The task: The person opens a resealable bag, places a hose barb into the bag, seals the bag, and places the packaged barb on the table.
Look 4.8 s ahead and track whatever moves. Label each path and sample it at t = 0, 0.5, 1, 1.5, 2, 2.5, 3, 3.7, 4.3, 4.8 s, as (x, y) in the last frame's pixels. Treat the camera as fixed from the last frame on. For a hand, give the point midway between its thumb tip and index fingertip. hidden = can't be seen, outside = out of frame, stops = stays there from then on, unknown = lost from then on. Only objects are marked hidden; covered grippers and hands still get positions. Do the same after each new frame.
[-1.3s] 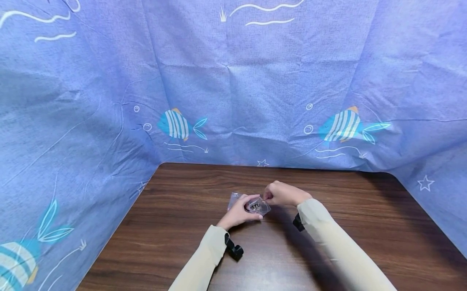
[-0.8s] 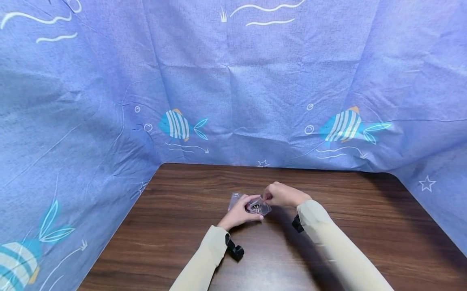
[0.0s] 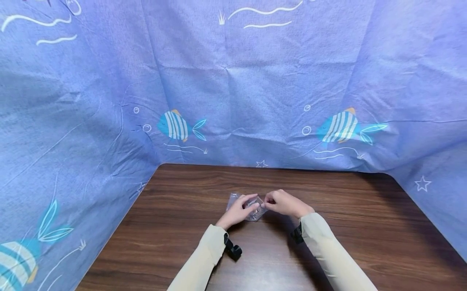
clear resealable bag with metal hose barbs: (252, 209) (252, 209) (253, 210) (252, 213) (257, 214) (259, 207) (263, 202) stops
left hand: (258, 201) (256, 196) (258, 200) (254, 198) (254, 196) (253, 189) (252, 187) (252, 185) (255, 187) (256, 187)
right hand: (265, 208) (263, 218) (261, 223) (268, 217) (276, 205) (277, 195) (279, 189) (277, 188) stops

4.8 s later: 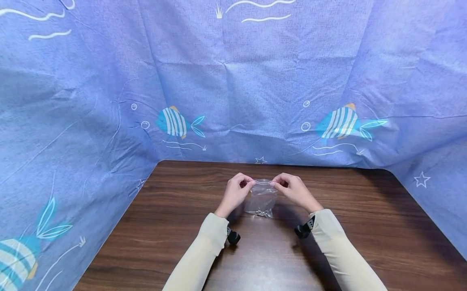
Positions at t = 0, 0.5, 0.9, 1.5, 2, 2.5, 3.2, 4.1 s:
clear resealable bag with metal hose barbs: (261, 199) (261, 198) (261, 199) (261, 199) (260, 200) (260, 200) (264, 205) (267, 215)
left hand: (254, 184) (255, 184) (258, 185) (257, 184) (259, 186) (257, 187) (257, 194) (257, 195)
right hand: (272, 186) (272, 186) (268, 188) (267, 187) (265, 186) (268, 189) (277, 196) (278, 197)

